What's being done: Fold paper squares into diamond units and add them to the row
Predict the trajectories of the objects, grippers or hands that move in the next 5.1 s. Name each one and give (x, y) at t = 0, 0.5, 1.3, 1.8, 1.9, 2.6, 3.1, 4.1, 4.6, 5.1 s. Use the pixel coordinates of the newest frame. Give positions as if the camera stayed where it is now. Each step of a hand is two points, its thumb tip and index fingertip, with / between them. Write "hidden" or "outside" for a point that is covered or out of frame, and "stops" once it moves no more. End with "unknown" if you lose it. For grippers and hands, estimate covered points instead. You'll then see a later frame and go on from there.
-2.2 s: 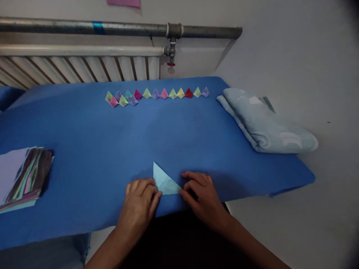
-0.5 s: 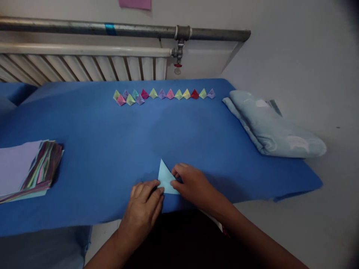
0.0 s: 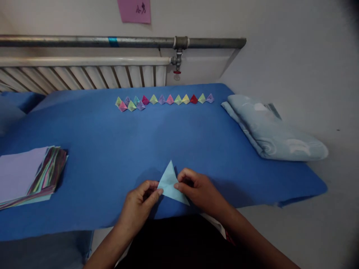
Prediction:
light blue origami paper: (171, 185) (176, 181) (190, 185) (189, 189) (189, 189) (191, 187) (183, 175) (178, 178) (174, 185) (174, 185)
left hand: (162, 189)/(162, 187) (164, 181)/(163, 185) (177, 181)/(175, 191) (177, 183)/(175, 193) (177, 184)/(174, 193) (180, 182)/(175, 188) (186, 182)/(170, 159) (169, 174)/(171, 170) (170, 168)/(166, 172) (172, 170)/(167, 178)
right hand: (176, 183)/(181, 187) (181, 181)/(186, 185) (203, 170)/(198, 170) (198, 175)/(195, 184) (196, 179)/(194, 186) (181, 187)/(180, 181) (181, 170)/(180, 174) (183, 172)/(174, 167) (183, 178)/(172, 179) (176, 176)/(177, 178)

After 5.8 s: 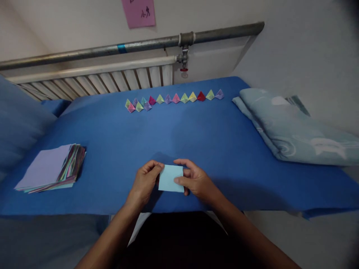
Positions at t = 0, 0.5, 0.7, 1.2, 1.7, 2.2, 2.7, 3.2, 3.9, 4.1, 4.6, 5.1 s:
left hand: (165, 162)/(162, 170) (166, 184)/(171, 179) (162, 180)/(168, 180) (162, 189)/(166, 182) (160, 184)/(162, 180) (159, 178)/(158, 179) (157, 177)/(159, 175) (158, 185)/(169, 180) (162, 186)/(167, 183) (162, 185)/(166, 183) (162, 186)/(165, 181) (159, 181)/(162, 180)
right hand: (175, 179)/(172, 162) (178, 173)/(174, 172) (176, 179)/(172, 178) (182, 187)/(169, 183) (179, 179)/(175, 181) (179, 174)/(179, 178) (179, 173)/(180, 177) (181, 174)/(175, 175) (178, 181)/(172, 181) (177, 182)/(172, 182) (172, 182)/(169, 183) (170, 179)/(168, 181)

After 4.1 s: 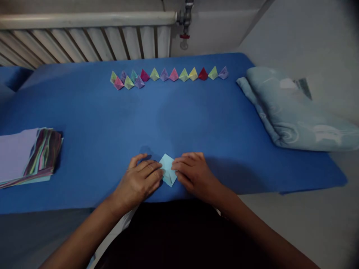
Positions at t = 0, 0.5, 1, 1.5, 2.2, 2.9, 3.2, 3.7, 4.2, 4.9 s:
left hand: (160, 175)/(164, 173) (160, 176)/(163, 171) (157, 171)/(160, 170) (157, 168)/(157, 169) (157, 165)/(156, 168) (155, 165)/(152, 169) (155, 166)/(160, 164) (159, 172)/(167, 166) (158, 179)/(169, 168) (152, 185)/(165, 173)
right hand: (177, 172)/(171, 172) (171, 171)/(168, 172) (169, 169)/(167, 170) (169, 165)/(169, 168) (168, 164)/(170, 167) (167, 165)/(170, 166) (168, 163)/(170, 165) (167, 168)/(162, 162) (168, 162)/(163, 153) (166, 172)/(162, 159)

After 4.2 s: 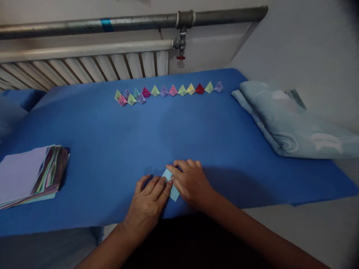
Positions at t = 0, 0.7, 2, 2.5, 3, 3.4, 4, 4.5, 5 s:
light blue origami paper: (171, 184) (171, 185) (175, 173) (181, 174) (179, 176) (180, 178) (175, 175) (173, 191) (175, 192)
left hand: (162, 194)/(173, 182) (156, 200)/(169, 188) (177, 175)/(168, 176) (181, 175)/(177, 173) (179, 179)/(177, 177) (175, 174)/(171, 175) (163, 176)/(168, 176) (166, 196)/(170, 188) (164, 198)/(170, 192)
right hand: (172, 176)/(166, 166) (170, 187)/(165, 172) (204, 173)/(197, 168) (184, 174)/(175, 171) (181, 174)/(172, 173) (179, 176)/(175, 179) (182, 173)/(175, 173) (180, 196)/(173, 191) (187, 196)/(180, 193)

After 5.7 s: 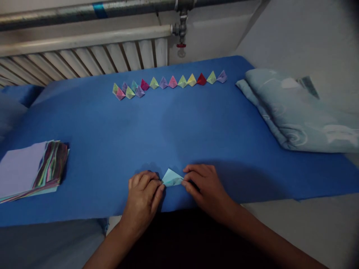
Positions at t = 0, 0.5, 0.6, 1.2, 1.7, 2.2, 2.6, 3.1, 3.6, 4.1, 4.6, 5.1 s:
left hand: (161, 185)/(164, 184) (161, 180)/(161, 184) (161, 180)/(161, 184) (162, 182)/(167, 178) (165, 184)/(174, 176) (165, 182)/(173, 175) (165, 183)/(173, 175) (163, 182)/(172, 176) (160, 184)/(167, 177) stops
right hand: (184, 179)/(184, 183) (185, 176)/(185, 182) (184, 177)/(185, 182) (182, 177)/(185, 181) (182, 177)/(185, 181) (182, 177)/(185, 181) (180, 179)/(184, 180) (181, 183)/(176, 184) (171, 183)/(169, 186) (171, 182)/(170, 186) (170, 181)/(170, 186) (172, 180)/(170, 182)

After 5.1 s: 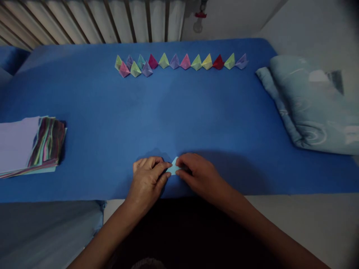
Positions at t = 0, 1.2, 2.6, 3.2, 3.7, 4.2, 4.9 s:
light blue origami paper: (174, 167) (182, 168) (184, 165) (184, 165) (183, 165) (185, 165) (185, 151)
left hand: (168, 171)/(172, 165) (179, 176)/(177, 171) (179, 170)/(179, 165) (182, 171)/(179, 167) (181, 169)/(179, 166) (180, 170)/(178, 173) (179, 158)/(179, 156)
right hand: (180, 169)/(178, 171) (196, 152)/(196, 149) (188, 170)/(186, 160) (188, 169)/(185, 159) (189, 172)/(184, 161) (188, 170)/(184, 161) (186, 157)/(188, 141)

